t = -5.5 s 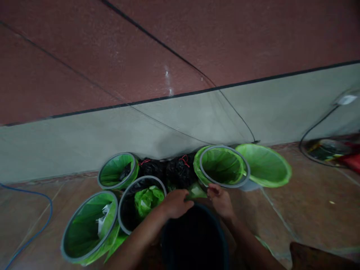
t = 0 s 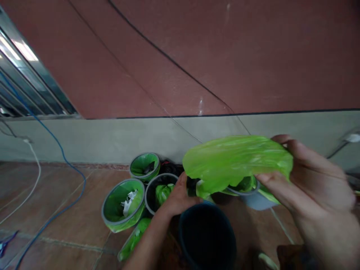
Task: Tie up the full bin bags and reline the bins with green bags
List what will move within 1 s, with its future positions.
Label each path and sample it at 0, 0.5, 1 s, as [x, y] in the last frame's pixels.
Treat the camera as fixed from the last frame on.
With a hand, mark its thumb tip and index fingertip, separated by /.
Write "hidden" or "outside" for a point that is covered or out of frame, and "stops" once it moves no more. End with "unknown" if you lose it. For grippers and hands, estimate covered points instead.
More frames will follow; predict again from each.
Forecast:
green bin bag: [236, 161] [233, 206] outside
left hand: [202, 201]/[192, 172] [197, 214]/[194, 210] [206, 260]/[203, 253]
right hand: [281, 143]/[276, 144] [317, 198]/[308, 195] [244, 223]/[236, 221]

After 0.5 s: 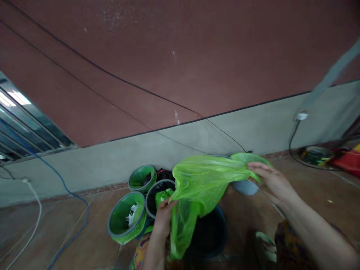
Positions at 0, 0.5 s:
green bin bag: [202, 187] [198, 232]
left hand: [179, 200]/[179, 199] [184, 226]/[184, 224]
right hand: [248, 167]/[246, 167] [215, 199]/[213, 201]

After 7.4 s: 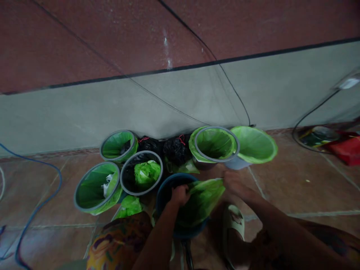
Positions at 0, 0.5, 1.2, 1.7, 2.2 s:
green bin bag: [200, 201] [198, 203] [192, 206] stops
left hand: [188, 194]/[189, 191] [183, 192]/[184, 193] [187, 192]/[187, 188] [184, 186]/[186, 188] [159, 192]/[162, 191]
right hand: [226, 180]/[225, 184] [213, 189]/[208, 179] [200, 187]/[196, 186] [198, 184]/[198, 185] [203, 189]/[205, 190]

